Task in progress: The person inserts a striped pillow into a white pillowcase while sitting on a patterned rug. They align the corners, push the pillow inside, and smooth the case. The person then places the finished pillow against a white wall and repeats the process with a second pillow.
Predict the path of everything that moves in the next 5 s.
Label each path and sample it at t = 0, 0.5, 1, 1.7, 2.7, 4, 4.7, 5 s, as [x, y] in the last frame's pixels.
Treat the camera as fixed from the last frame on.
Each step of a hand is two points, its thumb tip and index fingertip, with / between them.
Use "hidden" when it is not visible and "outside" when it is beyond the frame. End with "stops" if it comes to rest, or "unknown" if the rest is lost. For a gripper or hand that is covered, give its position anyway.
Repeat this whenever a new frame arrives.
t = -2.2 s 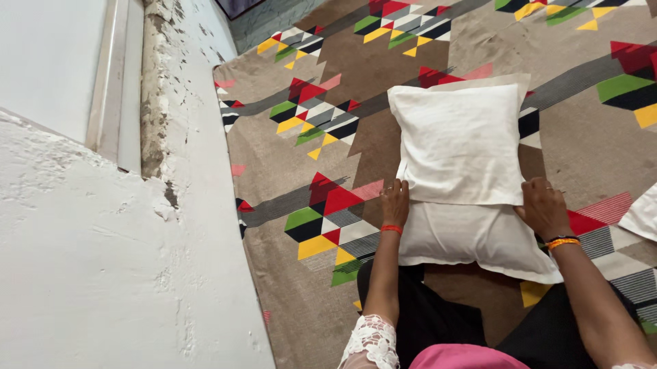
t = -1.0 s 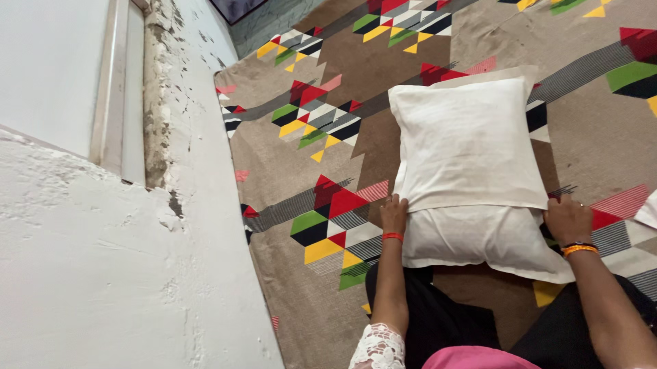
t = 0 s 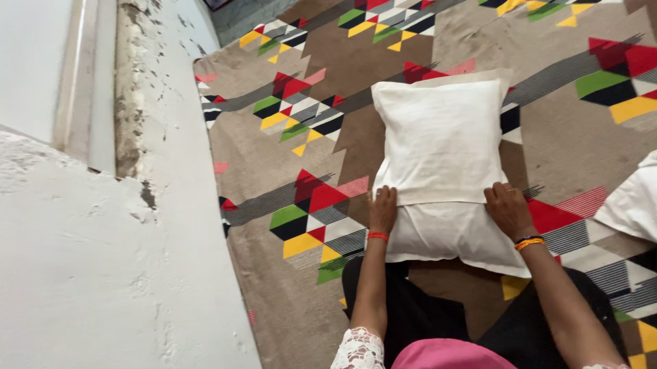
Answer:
pillow in white cover: [443, 172] [447, 162] [444, 157] [445, 173] [284, 228] [262, 223] [275, 222] [276, 224]
left hand: [390, 200]/[391, 191] [386, 201]/[388, 195] [387, 183]/[386, 186] [390, 186]/[392, 178] [270, 275]/[266, 274] [289, 256]/[279, 243] [276, 211]/[264, 201] [282, 215]/[268, 204]
right hand: [491, 200]/[492, 197] [504, 202]/[509, 185] [501, 170]/[500, 182] [514, 177]/[510, 171] [327, 232]/[335, 225] [302, 258]/[301, 233] [288, 213]/[284, 193] [292, 230]/[290, 206]

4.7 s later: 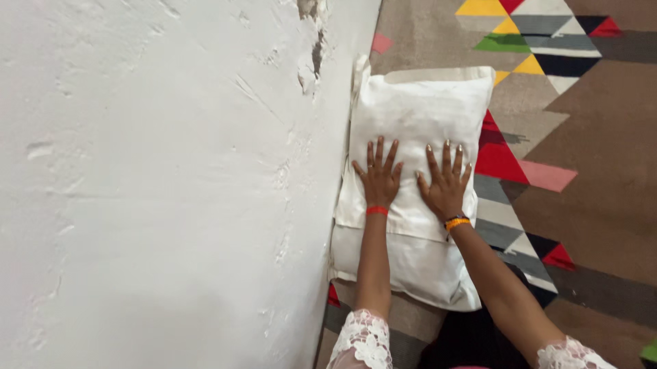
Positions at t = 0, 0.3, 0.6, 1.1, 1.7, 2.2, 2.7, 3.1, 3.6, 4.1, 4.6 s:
pillow in white cover: [413, 184] [420, 191] [415, 203] [410, 233] stops
left hand: [402, 161]/[396, 141] [411, 173]/[402, 150] [408, 251]/[402, 229] [415, 247]/[408, 225] [607, 330]/[635, 314] [642, 353]/outside [624, 364]/[656, 346] [631, 345]/[617, 338] [605, 327]/[594, 332] [629, 322]/[632, 332] [620, 303]/[628, 299]
right hand: [416, 173]/[428, 146] [420, 202]/[435, 172] [409, 273]/[418, 244] [429, 272]/[438, 244] [615, 339]/[643, 321] outside outside outside [567, 342]/[593, 338] outside outside

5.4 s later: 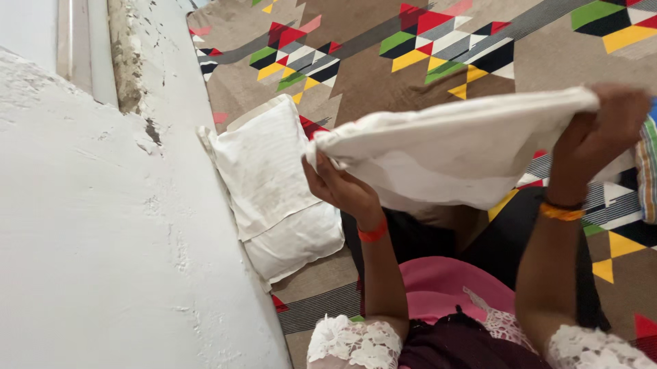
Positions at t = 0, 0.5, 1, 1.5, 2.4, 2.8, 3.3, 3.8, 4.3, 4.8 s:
white pillowcase: [452, 144] [453, 141] [460, 137] [527, 110] [455, 160] [472, 156] [435, 126] [436, 49] [440, 116] [450, 146]
left hand: [318, 156]/[321, 141] [301, 147]/[307, 139] [372, 70]/[366, 62] [395, 56]/[380, 29] [337, 133]/[340, 121] [315, 178]/[322, 171] [327, 54]/[331, 42] [305, 116]/[313, 114] [395, 174]/[393, 175] [413, 210]/[413, 210]
right hand: [587, 104]/[584, 100] [577, 77]/[571, 66] [541, 21]/[534, 11] [461, 198]/[453, 189] [499, 176]/[499, 165] [543, 79]/[535, 60] [505, 19]/outside [509, 48]/[499, 49] [533, 152]/[531, 155] [541, 194]/[526, 187]

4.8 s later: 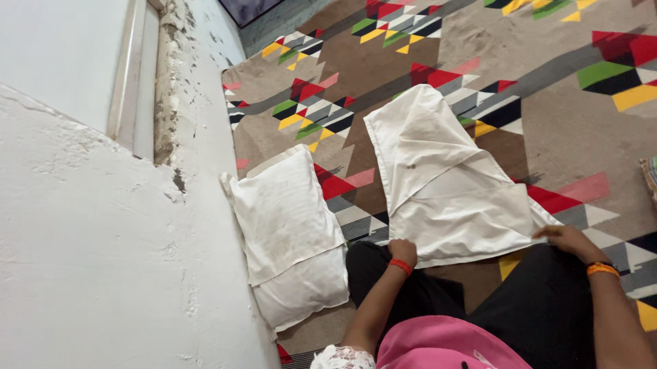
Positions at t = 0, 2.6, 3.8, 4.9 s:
white pillowcase: [450, 187] [409, 156] stops
blue striped pillow: [651, 179] [553, 237] [530, 256] [539, 308]
left hand: [410, 250]/[411, 250] [466, 255]/[474, 258] [459, 254]/[464, 250] [429, 242]/[435, 241]
right hand: [540, 242]/[525, 233] [577, 180]/[608, 145] [510, 197]/[542, 195] [490, 219]/[519, 221]

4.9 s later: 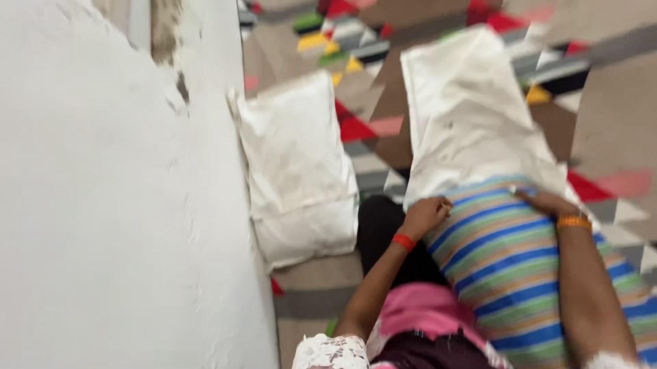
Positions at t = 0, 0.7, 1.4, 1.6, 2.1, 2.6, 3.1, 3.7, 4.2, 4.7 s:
white pillowcase: [472, 118] [483, 74] [486, 85] [490, 79] [517, 81] [500, 89] [510, 96] [504, 102] [488, 126] [487, 124]
blue striped pillow: [524, 272] [523, 252] [534, 262] [536, 250] [535, 247] [528, 246] [535, 230] [545, 241] stops
left hand: [446, 205]/[450, 204] [455, 134]/[449, 124] [439, 130]/[431, 129] [440, 132]/[428, 124] [447, 120]/[443, 121] [430, 163]/[424, 154] [399, 162]/[398, 157] [450, 223]/[444, 215] [483, 177]/[476, 167] [479, 186]/[477, 180]
right hand: [508, 187]/[533, 191] [498, 169]/[522, 162] [491, 163]/[516, 137] [486, 160]/[504, 127] [464, 156]/[474, 124] [494, 152]/[514, 129] [544, 135]/[558, 118] [531, 125]/[553, 124] [515, 143]/[557, 126] [527, 139]/[567, 121]

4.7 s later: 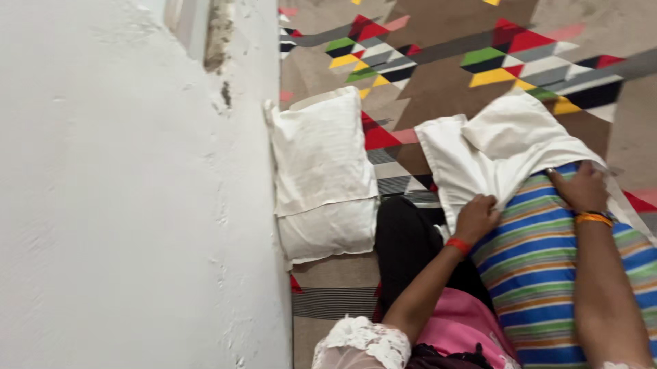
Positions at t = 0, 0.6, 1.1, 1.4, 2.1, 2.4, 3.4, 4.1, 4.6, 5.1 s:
white pillowcase: [498, 147] [504, 149] [488, 145] [523, 167] [514, 169] [510, 164] [513, 163] [549, 167] [527, 171] [512, 175]
blue striped pillow: [560, 275] [581, 290] [592, 301] [588, 309] [565, 287] [568, 284] [563, 282] [570, 275] [564, 274] [555, 287]
left hand: [491, 210]/[490, 205] [525, 190]/[521, 163] [547, 141]/[548, 139] [602, 217]/[622, 198] [531, 240]/[519, 208] [458, 224]/[461, 203] [429, 205]/[434, 207] [494, 222]/[491, 220] [475, 239]/[470, 239] [503, 237]/[498, 215]
right hand: [542, 169]/[584, 157] [541, 166]/[576, 171] [543, 171]/[560, 167] [541, 170]/[553, 167] [546, 176]/[565, 172] [526, 181]/[543, 174] [441, 206]/[451, 193] [477, 189]/[490, 174] [495, 184]/[509, 168] [545, 189]/[563, 171]

